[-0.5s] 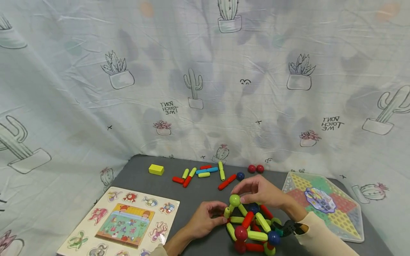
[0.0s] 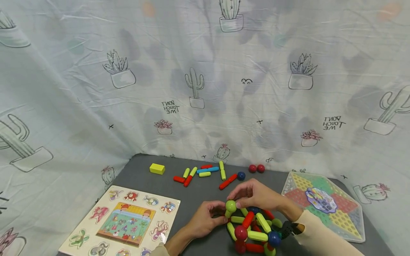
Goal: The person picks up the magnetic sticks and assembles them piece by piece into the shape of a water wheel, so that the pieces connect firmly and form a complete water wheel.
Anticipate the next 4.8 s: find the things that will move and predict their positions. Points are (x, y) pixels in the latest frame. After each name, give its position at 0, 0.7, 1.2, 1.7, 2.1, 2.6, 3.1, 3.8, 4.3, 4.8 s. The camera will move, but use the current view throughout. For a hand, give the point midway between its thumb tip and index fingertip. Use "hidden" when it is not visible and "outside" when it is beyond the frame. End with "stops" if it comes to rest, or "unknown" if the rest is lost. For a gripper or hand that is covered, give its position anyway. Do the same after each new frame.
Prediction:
green magnetic ball: (231, 206) (230, 205) (226, 216) (229, 220) (228, 220) (228, 220) (228, 221) stops
short red magnetic stick: (179, 179) (179, 179) (179, 179) (179, 179) (179, 179) (179, 179) (187, 182) (239, 208) (242, 218) (241, 215)
left hand: (229, 217) (228, 217) (228, 229) (221, 226) (186, 192) (179, 176) (183, 182) (236, 202) (241, 213) (226, 231)
right hand: (232, 203) (271, 247) (268, 238) (270, 235) (271, 235) (270, 233) (270, 234) (271, 235) (271, 234) (271, 228)

